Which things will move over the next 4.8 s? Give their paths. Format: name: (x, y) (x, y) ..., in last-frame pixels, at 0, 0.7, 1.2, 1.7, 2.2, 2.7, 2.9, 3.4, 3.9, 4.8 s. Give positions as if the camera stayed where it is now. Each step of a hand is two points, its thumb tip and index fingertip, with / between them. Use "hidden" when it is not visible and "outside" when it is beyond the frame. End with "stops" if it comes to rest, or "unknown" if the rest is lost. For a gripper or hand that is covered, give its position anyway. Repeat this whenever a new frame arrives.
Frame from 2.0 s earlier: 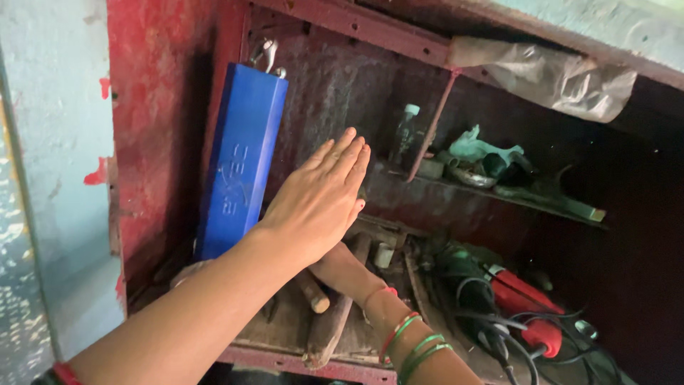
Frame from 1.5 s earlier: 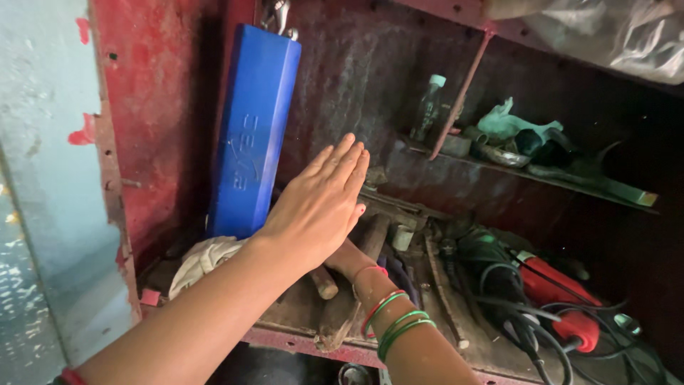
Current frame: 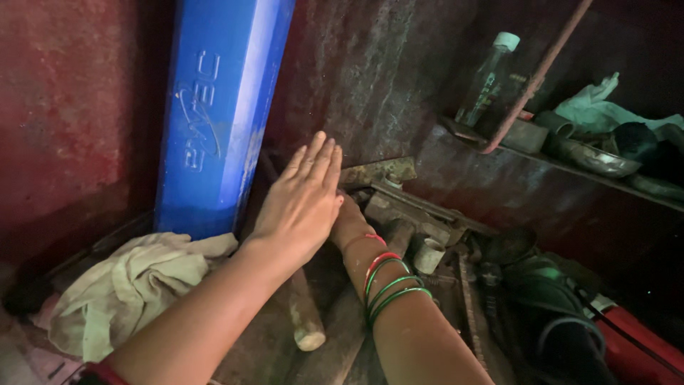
small hammer with round wooden handle: (298, 293) (298, 293) (298, 293) (300, 290) (317, 278) (269, 294) (274, 301) stops
left hand: (341, 196)/(332, 147) (338, 201)/(328, 153) (337, 200)/(329, 153) (342, 187)/(345, 133) (330, 170)/(333, 109) (341, 159)/(342, 92) (344, 165)/(345, 101) (352, 164)/(347, 103) (357, 166)/(352, 104) (361, 166)/(361, 104)
right hand: (307, 200)/(306, 194) (340, 197)/(345, 181) (333, 205)/(338, 186) (294, 225)/(291, 203) (286, 210)/(291, 182) (278, 222)/(287, 201) (337, 182)/(333, 179) (331, 225)/(328, 218) (337, 202)/(341, 187) (312, 228)/(320, 203)

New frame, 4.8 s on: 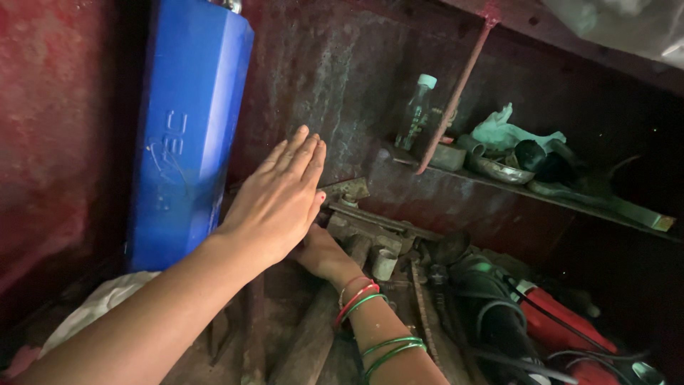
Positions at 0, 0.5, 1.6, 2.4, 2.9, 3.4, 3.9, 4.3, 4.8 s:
left hand: (320, 193)/(316, 142) (324, 193)/(321, 143) (333, 198)/(329, 150) (327, 203)/(322, 154) (325, 196)/(317, 146) (375, 206)/(360, 154) (360, 212)/(350, 162) (351, 209)/(343, 156) (355, 212)/(348, 157)
right hand: (283, 248)/(289, 224) (284, 232)/(283, 220) (285, 235)/(287, 221) (287, 228)/(292, 216) (302, 218)/(305, 187) (377, 229)/(388, 205) (378, 243)/(390, 219) (278, 279)/(285, 242) (278, 280)/(283, 246)

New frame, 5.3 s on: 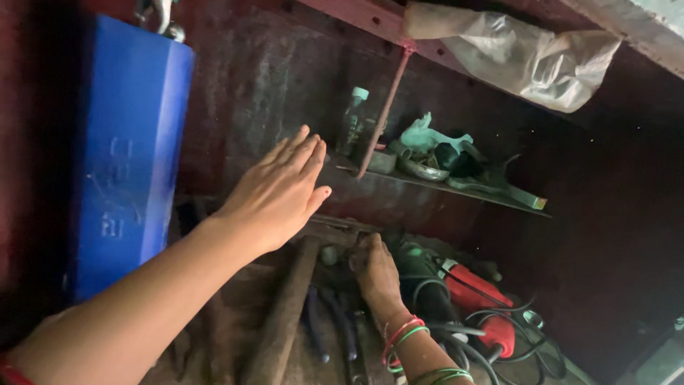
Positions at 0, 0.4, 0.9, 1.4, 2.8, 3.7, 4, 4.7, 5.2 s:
long thin metal rod: (337, 222) (337, 222) (337, 222) (337, 222) (337, 222) (335, 212) (331, 206) (339, 214) (340, 207)
left hand: (326, 189)/(317, 143) (356, 217)/(347, 171) (358, 215)/(350, 171) (352, 204)/(341, 162) (329, 224)/(321, 181) (324, 215)/(317, 176) (329, 211)/(322, 172) (333, 210)/(326, 171) (324, 212)/(318, 174)
right hand: (355, 255)/(367, 245) (348, 250)/(351, 238) (347, 247)/(352, 240) (286, 264)/(306, 256) (293, 251)/(307, 239) (335, 242)/(317, 203) (327, 215)/(325, 194) (323, 225)/(322, 214) (328, 201)/(330, 193)

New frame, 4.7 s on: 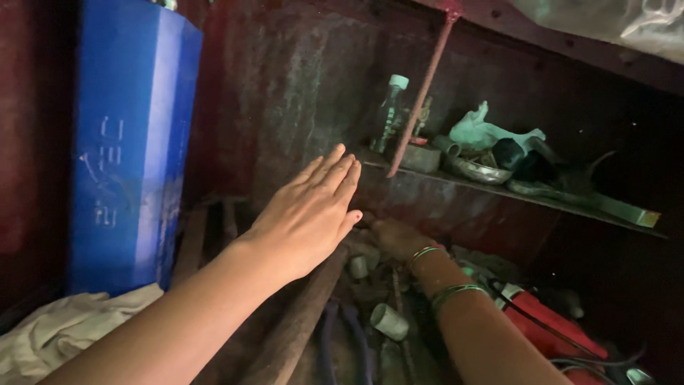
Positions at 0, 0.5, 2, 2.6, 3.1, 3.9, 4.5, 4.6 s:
large hammer with thick wooden handle: (303, 315) (303, 315) (303, 315) (350, 351) outside stops
long thin metal rod: (367, 218) (373, 211) (340, 239) stops
left hand: (359, 213)/(351, 164) (347, 216)/(341, 168) (350, 253)/(352, 192) (317, 266)/(324, 203) (325, 240)/(323, 169) (305, 250)/(309, 178) (266, 233)/(273, 164) (267, 235)/(271, 167)
right hand: (361, 235)/(360, 221) (368, 207)/(372, 198) (334, 269)/(345, 253) (318, 315)/(326, 278) (261, 310)/(268, 293) (278, 307)/(295, 257) (232, 275)/(238, 271) (231, 271)/(237, 269)

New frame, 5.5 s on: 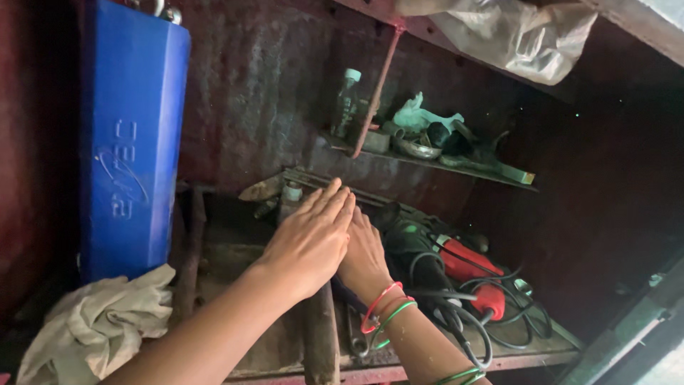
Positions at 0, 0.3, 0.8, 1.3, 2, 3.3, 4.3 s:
left hand: (346, 235)/(347, 192) (334, 226)/(339, 182) (351, 244)/(349, 196) (389, 295)/(383, 234) (422, 363)/(414, 286) outside outside
right hand: (327, 238)/(332, 211) (327, 232)/(333, 199) (348, 251)/(355, 202) (383, 298)/(394, 235) (415, 361)/(428, 287) outside outside

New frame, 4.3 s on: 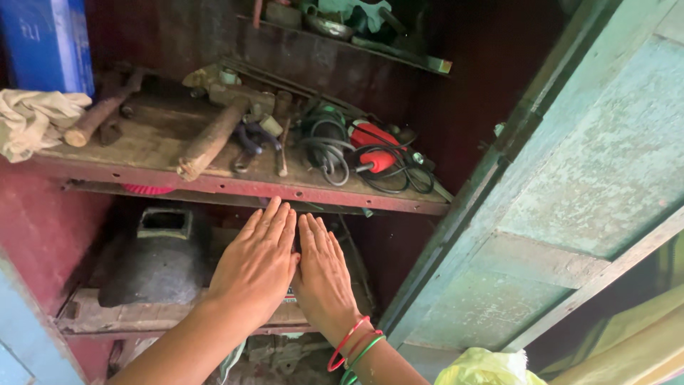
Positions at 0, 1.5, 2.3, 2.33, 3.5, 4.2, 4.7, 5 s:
white and red BESTO box: (290, 293) (290, 293) (290, 293) (290, 293) (311, 259) (307, 267) (306, 279) (311, 296)
left hand: (297, 255)/(291, 209) (302, 283)/(292, 254) (300, 273)/(290, 246) (300, 272)/(290, 245) (314, 272)/(302, 245) (312, 291)/(299, 255) (309, 307)/(299, 256) (312, 325)/(297, 264)
right hand: (298, 257)/(306, 216) (292, 282)/(296, 253) (286, 288)/(292, 264) (286, 288)/(292, 264) (297, 270)/(303, 252) (293, 285)/(306, 264) (289, 298)/(296, 272) (293, 317)/(303, 293)

